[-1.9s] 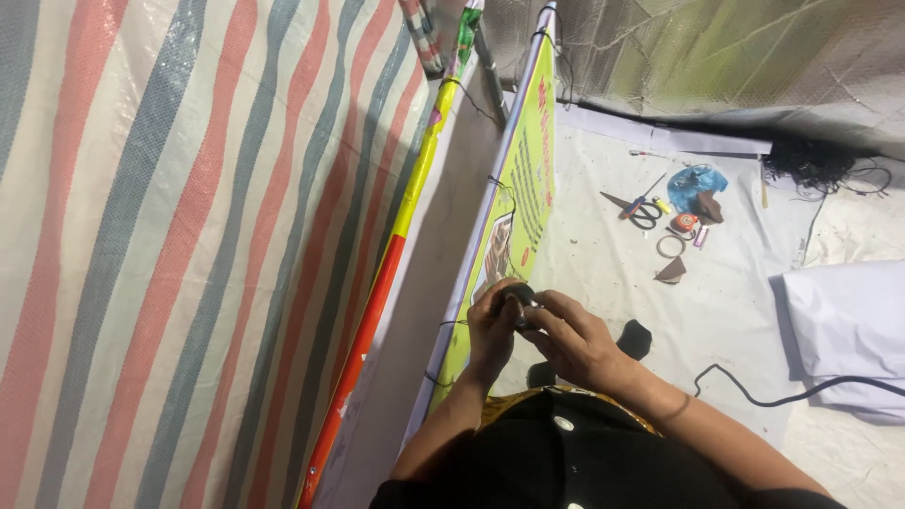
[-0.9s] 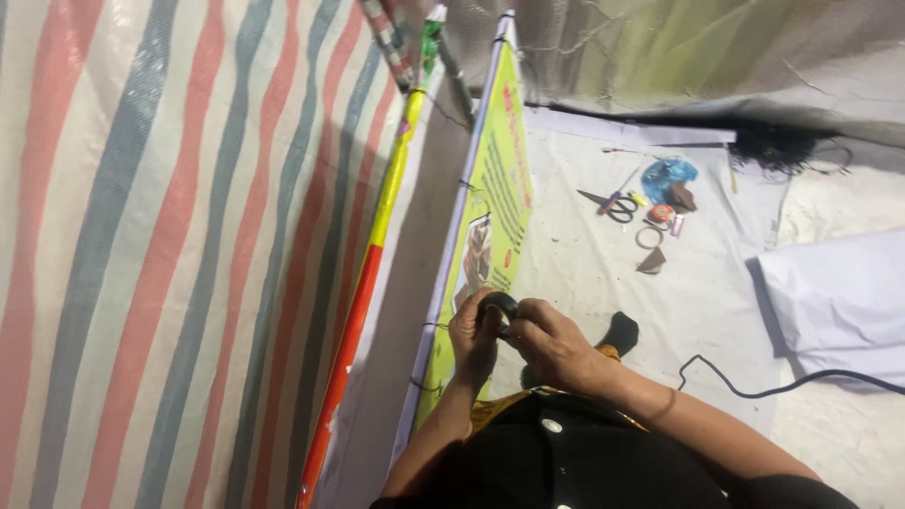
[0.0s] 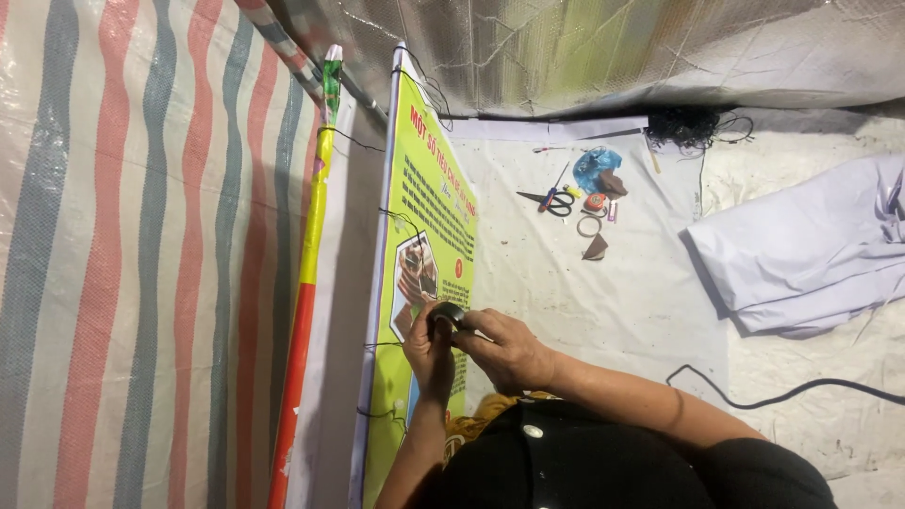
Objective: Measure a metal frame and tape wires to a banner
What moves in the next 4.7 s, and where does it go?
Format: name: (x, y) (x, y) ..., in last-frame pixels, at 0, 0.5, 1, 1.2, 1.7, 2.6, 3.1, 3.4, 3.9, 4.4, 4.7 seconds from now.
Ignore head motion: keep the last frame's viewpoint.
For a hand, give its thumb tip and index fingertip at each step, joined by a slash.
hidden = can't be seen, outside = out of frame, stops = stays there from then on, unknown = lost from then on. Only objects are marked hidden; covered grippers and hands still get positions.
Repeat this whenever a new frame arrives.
black electrical tape roll: (445, 320) (446, 320) (445, 316) (448, 316) (459, 313) (464, 319) (466, 321) (469, 320) (469, 319) (471, 323) (476, 327)
left hand: (447, 314)/(450, 301) (451, 315)/(455, 305) (446, 311)/(457, 307) (450, 314)/(457, 305) (460, 309)/(467, 299) (464, 311)/(468, 295) (466, 314)/(471, 297) (463, 311)/(467, 296) (465, 308)/(466, 295) (471, 312)/(472, 303) (475, 317)/(476, 307)
right hand: (465, 341)/(453, 339) (460, 340)/(454, 333) (461, 337)/(456, 335) (460, 335)/(455, 332) (475, 330)/(468, 328) (482, 341)/(478, 336) (483, 342)/(483, 340) (490, 338)/(498, 336) (488, 340)/(488, 336) (491, 321)/(498, 321) (500, 325)/(509, 323)

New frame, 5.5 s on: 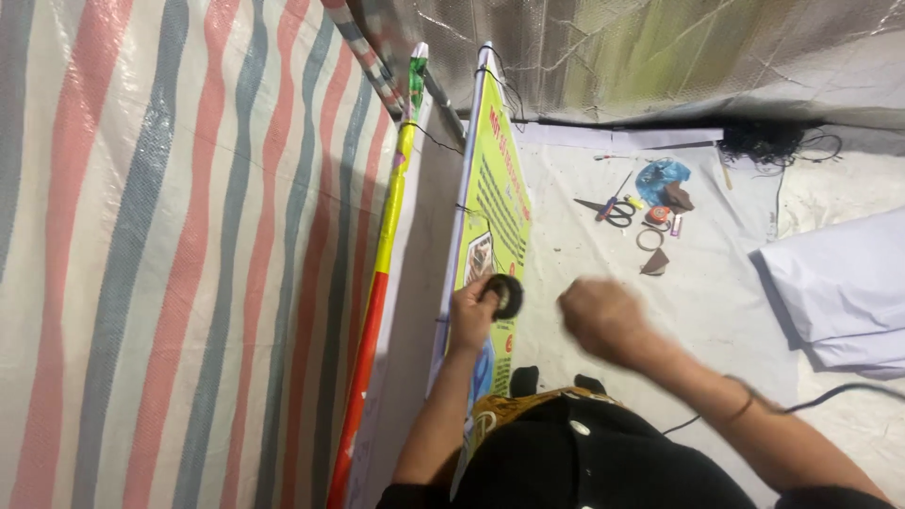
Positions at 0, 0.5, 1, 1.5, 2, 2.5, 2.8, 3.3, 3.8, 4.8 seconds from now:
black electrical tape roll: (501, 297) (521, 302) (521, 306) (516, 301) (520, 306) (561, 318) (574, 322) (536, 341) (538, 340) (546, 352)
thin black wires: (501, 275) (501, 275) (501, 275) (501, 275) (501, 275) (521, 289) (506, 294) (531, 294) (515, 301) (484, 304)
left hand: (498, 287)/(502, 276) (518, 297)/(523, 290) (522, 302)/(526, 295) (514, 297)/(517, 291) (514, 302)/(519, 296) (521, 306)/(525, 295) (501, 307)/(506, 280) (553, 364)/(539, 315) (554, 358)/(527, 312) (479, 309)/(489, 305)
right hand: (562, 313)/(565, 305) (546, 305)/(543, 292) (549, 313)/(553, 313) (552, 312)/(554, 316) (543, 319)/(543, 294) (571, 312)/(568, 309) (582, 316)/(579, 311) (547, 328)/(542, 327) (550, 331)/(543, 330) (544, 343)/(542, 341)

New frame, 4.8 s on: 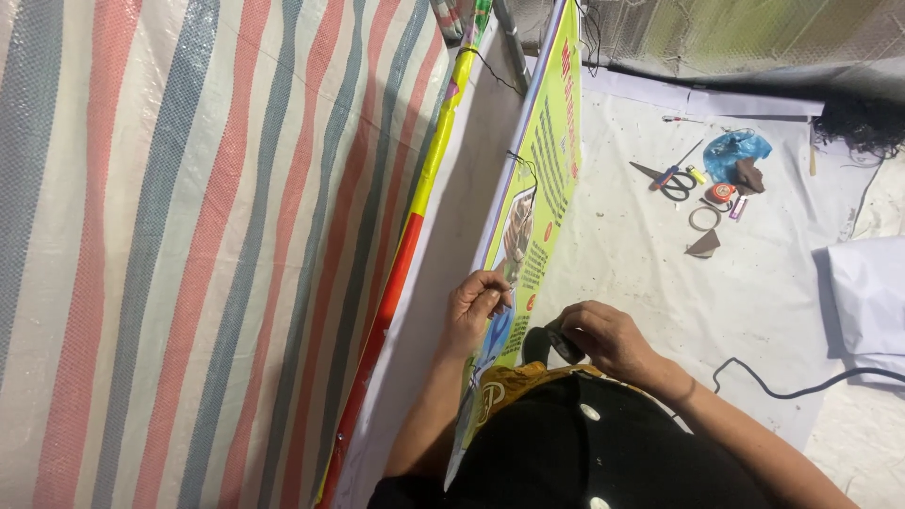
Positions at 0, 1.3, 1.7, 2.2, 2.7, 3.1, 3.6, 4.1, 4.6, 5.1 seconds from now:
black electrical tape roll: (564, 342) (540, 313) (538, 308) (529, 300) (534, 302) (538, 309) (538, 313) (537, 313) (535, 314) (533, 322)
left hand: (499, 290)/(509, 286) (549, 320)/(545, 317) (549, 319)/(543, 314) (548, 312)/(539, 308) (550, 320)/(541, 309) (553, 325)/(542, 323) (552, 325)/(543, 318) (551, 324)/(541, 327) (553, 323)/(542, 330) (549, 333)/(537, 333)
right hand: (563, 332)/(562, 331) (554, 312)/(555, 320) (561, 308)/(559, 313) (574, 295)/(570, 289) (560, 307)/(555, 291) (558, 314)/(557, 296) (557, 310)/(555, 312) (559, 313)/(560, 316) (560, 313)/(557, 315) (557, 327)/(559, 326)

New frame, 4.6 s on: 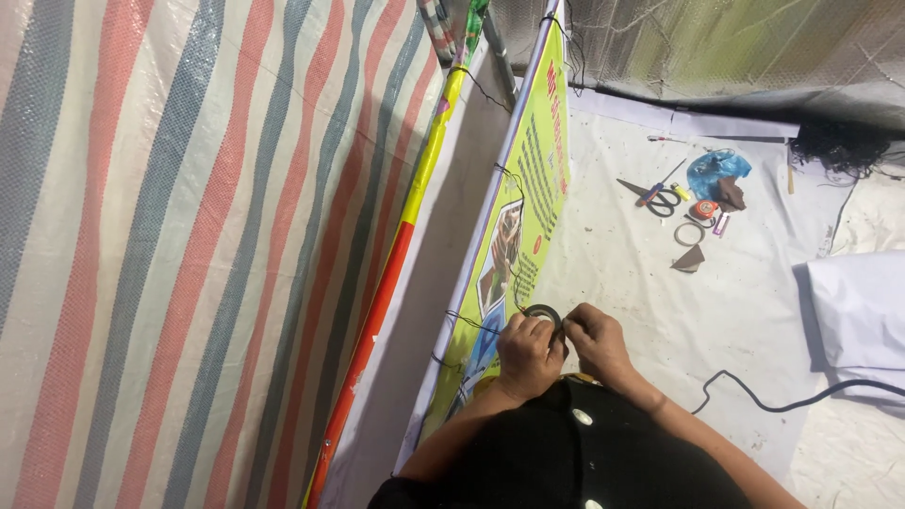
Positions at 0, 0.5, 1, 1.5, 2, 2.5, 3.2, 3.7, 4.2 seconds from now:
black electrical tape roll: (542, 327) (540, 334) (551, 333) (552, 347) (561, 358) (497, 348) (452, 318) (542, 244) (553, 265)
thin black wires: (519, 303) (519, 303) (519, 303) (575, 291) (579, 288) (583, 279) (583, 265) (589, 266) (595, 269)
short strip of black tape: hidden hidden (606, 308) (587, 312) (588, 284) (597, 271) (611, 250) (612, 255) (608, 257)
left hand: (560, 334)/(548, 342) (555, 345)/(544, 344) (559, 342)/(552, 340) (560, 366)/(554, 354) (557, 379)/(557, 362) (487, 353)/(491, 351) (437, 322)/(435, 304) (570, 273)/(573, 266) (578, 281)/(579, 284)
right hand: (566, 326)/(563, 328) (563, 340)/(566, 338) (603, 306)/(602, 307) (596, 318)/(581, 310) (598, 285)/(589, 279) (617, 268)/(593, 265) (634, 257)/(608, 241) (634, 266)/(609, 246) (626, 261)/(603, 248)

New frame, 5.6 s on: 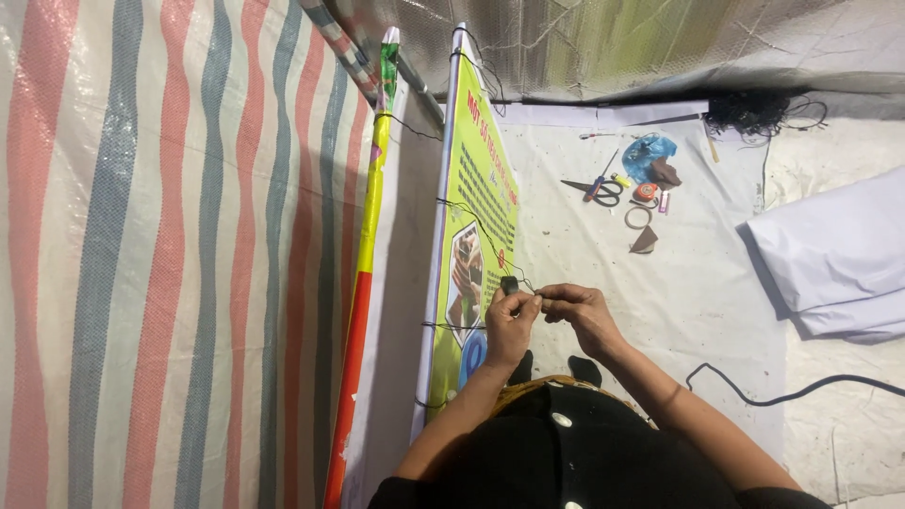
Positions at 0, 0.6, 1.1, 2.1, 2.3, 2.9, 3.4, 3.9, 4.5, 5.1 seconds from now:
black electrical tape roll: (509, 287) (506, 291) (512, 286) (511, 285) (516, 286) (517, 296) (500, 304) (498, 305) (498, 309) (495, 313)
thin black wires: (534, 294) (529, 298) (535, 294) (540, 301) (541, 303) (546, 310) (532, 313) (531, 318) (527, 320) (526, 327)
short strip of black tape: (544, 298) (536, 301) (541, 299) (544, 313) (544, 316) (544, 324) hidden hidden hidden hidden
left hand: (538, 302)/(539, 304) (533, 308)/(536, 312) (539, 301)/(538, 306) (538, 310)/(536, 314) (537, 312)/(534, 317) (539, 327)/(537, 325) (532, 327)/(532, 318) (525, 330)/(521, 326) (517, 336)/(515, 331) (515, 340)/(512, 335)
right hand: (539, 304)/(538, 292) (533, 310)/(533, 297) (539, 307)/(538, 292) (549, 310)/(539, 302) (548, 316)/(537, 306) (547, 321)/(545, 321) (535, 323)/(542, 322) (532, 326)/(539, 325) (533, 331)/(529, 329) (537, 335)/(527, 330)

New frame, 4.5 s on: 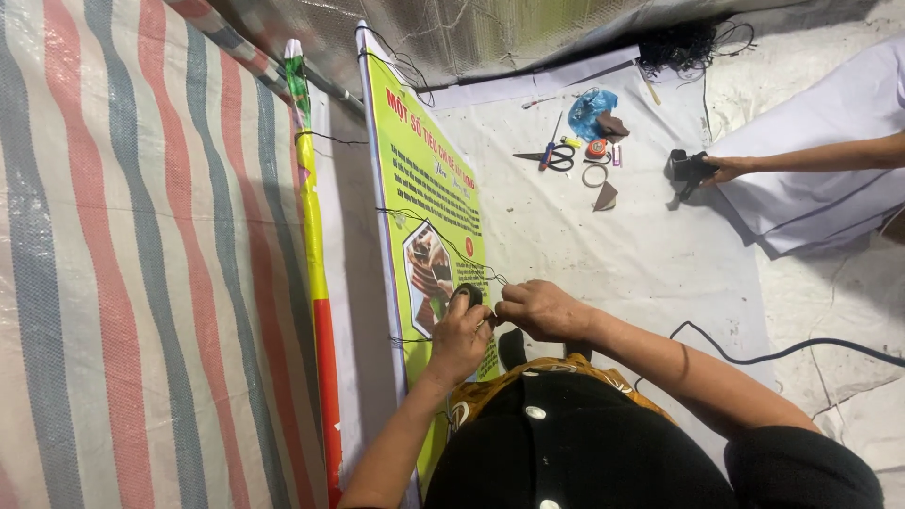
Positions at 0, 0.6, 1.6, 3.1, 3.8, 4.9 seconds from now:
left hand: (490, 322)/(487, 317) (488, 326)/(485, 322) (490, 327)/(484, 325) (480, 334)/(481, 336) (480, 332)/(482, 335) (487, 314)/(486, 315)

